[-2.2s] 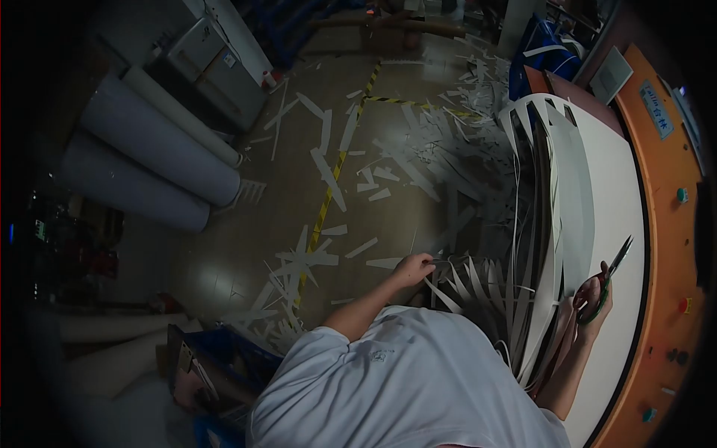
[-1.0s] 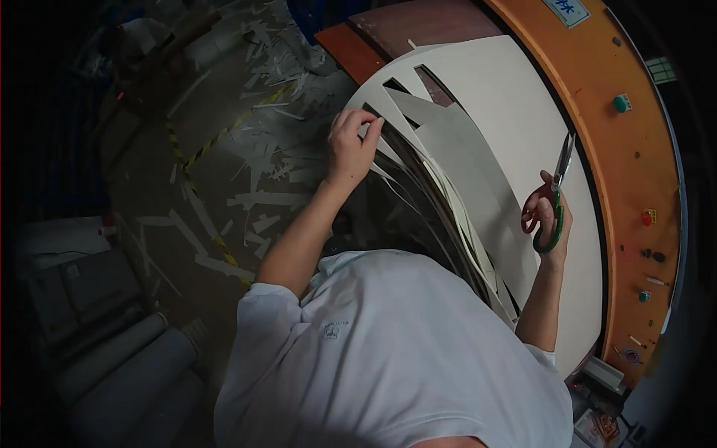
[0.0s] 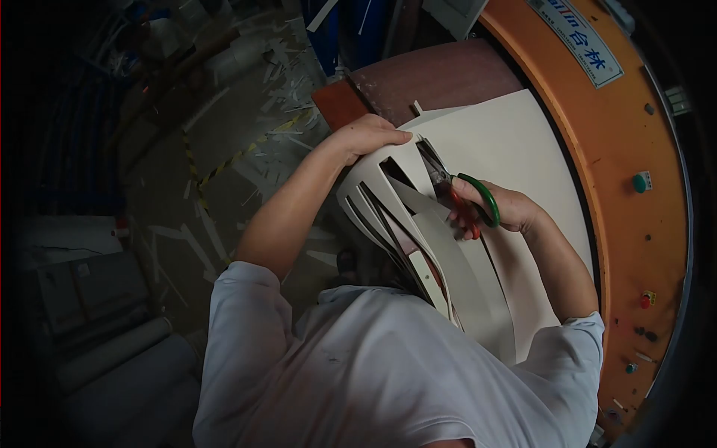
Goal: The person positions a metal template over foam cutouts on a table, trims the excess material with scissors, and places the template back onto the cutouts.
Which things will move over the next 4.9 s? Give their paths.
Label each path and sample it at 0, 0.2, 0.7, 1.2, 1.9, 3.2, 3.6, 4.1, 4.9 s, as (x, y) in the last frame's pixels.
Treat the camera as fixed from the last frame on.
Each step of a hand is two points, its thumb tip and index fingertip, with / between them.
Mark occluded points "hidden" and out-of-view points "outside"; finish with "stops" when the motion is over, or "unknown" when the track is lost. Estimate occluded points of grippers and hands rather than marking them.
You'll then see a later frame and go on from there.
red and green scissors: (454, 188) (436, 164) (428, 161) (433, 170) (444, 178) (442, 168) (442, 172) (452, 184) (473, 412)
white foam offcut lattice: (409, 235) (413, 227) (439, 217) (444, 208) (444, 189) (453, 196) (442, 194) (401, 206) (463, 276)
left hand: (410, 137)/(402, 146) (411, 133)/(411, 144) (408, 136)/(404, 149) (412, 138)/(408, 151) (417, 142)/(413, 148) (418, 145)/(412, 154) (417, 145)/(410, 155) (382, 181)/(375, 181) (336, 351)/(328, 340)
right hand: (454, 177)/(454, 209) (444, 154)/(442, 187) (426, 177)/(429, 184) (428, 184)/(427, 191) (436, 190)/(427, 188) (435, 183)/(424, 186) (431, 184)/(424, 185) (444, 199)/(433, 179) (464, 425)/(472, 392)

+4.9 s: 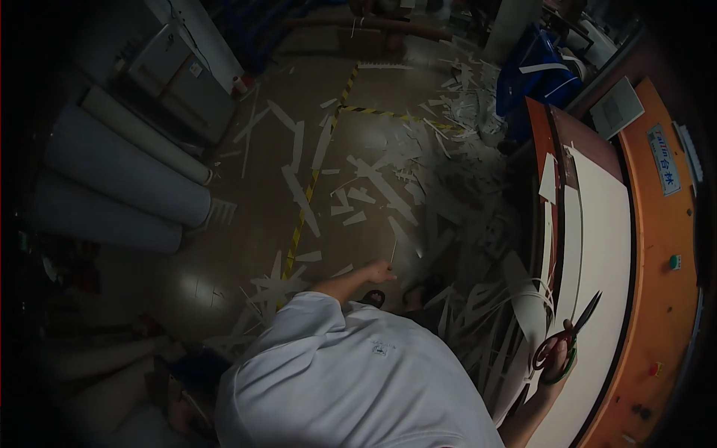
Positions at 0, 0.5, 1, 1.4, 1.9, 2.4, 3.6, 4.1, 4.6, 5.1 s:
red and green scissors: (569, 335) (519, 429) outside outside outside outside (630, 408) stops
white foam offcut lattice: (510, 314) (477, 315) (477, 315) (503, 325) (510, 332) (507, 335) (510, 328) stops
left hand: (395, 280)/(390, 270) (381, 327)/(380, 321) (469, 395)/(470, 389) (506, 441)/(520, 435) (506, 430)/(519, 422) (510, 426)/(520, 420) (513, 426)/(521, 420) (503, 437)/(518, 424) (505, 433)/(517, 424) (539, 392)/(550, 383)
right hand: (567, 338)/(567, 320) (508, 433)/(518, 411) outside outside outside outside (626, 403)/(629, 413) unknown

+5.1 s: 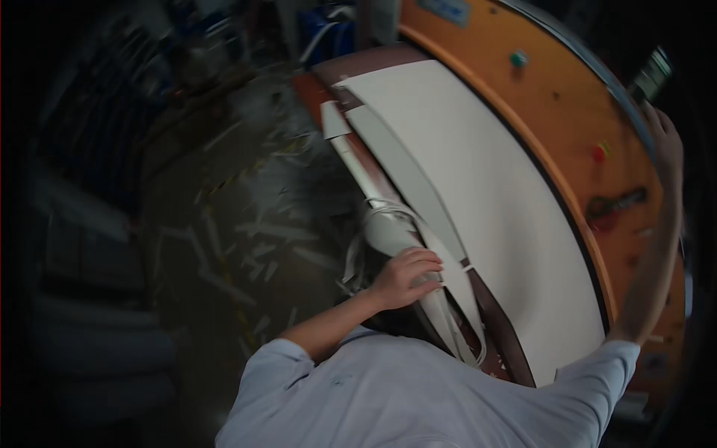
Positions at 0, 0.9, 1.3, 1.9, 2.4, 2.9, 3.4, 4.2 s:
ladder-shaped metal cutting template: (627, 99) hidden hidden (425, 160) (560, 297) (569, 352) (544, 346) (550, 363)
left hand: (437, 286)/(438, 268) (418, 268)/(422, 250) (421, 289)/(418, 266) (349, 378)/(344, 370) (360, 372)/(359, 364) (430, 371)/(436, 365) (478, 356)/(486, 349) (510, 313)/(532, 279)
right hand: (649, 111)/(651, 107) (561, 77)/(582, 73) (486, 149)/(511, 115) (404, 252)/(423, 196) (548, 317)/(591, 288) (548, 412)/(584, 398) (538, 376)/(567, 354) (568, 427)/(573, 422)

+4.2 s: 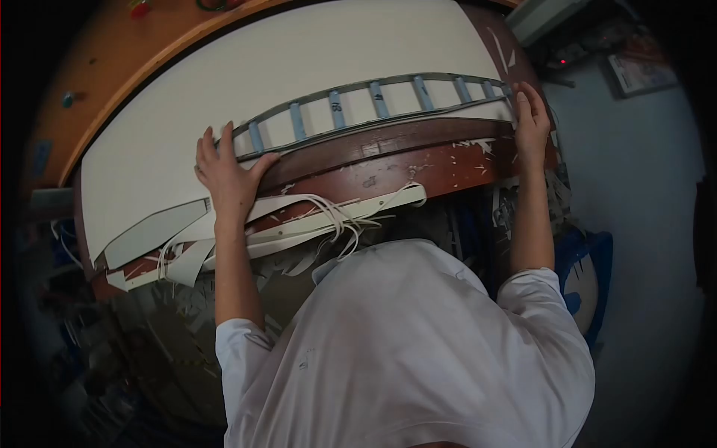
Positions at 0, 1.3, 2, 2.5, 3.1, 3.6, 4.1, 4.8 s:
ladder-shaped metal cutting template: (378, 101) (413, 95) (375, 100) (354, 105) (356, 106) (377, 101) (376, 104) (344, 120)
left hand: (272, 156)/(231, 124) (285, 154)/(245, 119) (289, 150)/(241, 122) (292, 152)/(239, 125) (249, 162)/(202, 155) (261, 155)/(209, 143) (257, 156)/(211, 142) (247, 164)/(214, 142)
right hand: (522, 94)/(521, 83) (516, 114)/(518, 92) (510, 114)/(512, 92) (506, 116)/(511, 92) (502, 110)/(512, 92) (501, 112)/(512, 93) (500, 114)/(512, 95) (534, 115)/(532, 100)

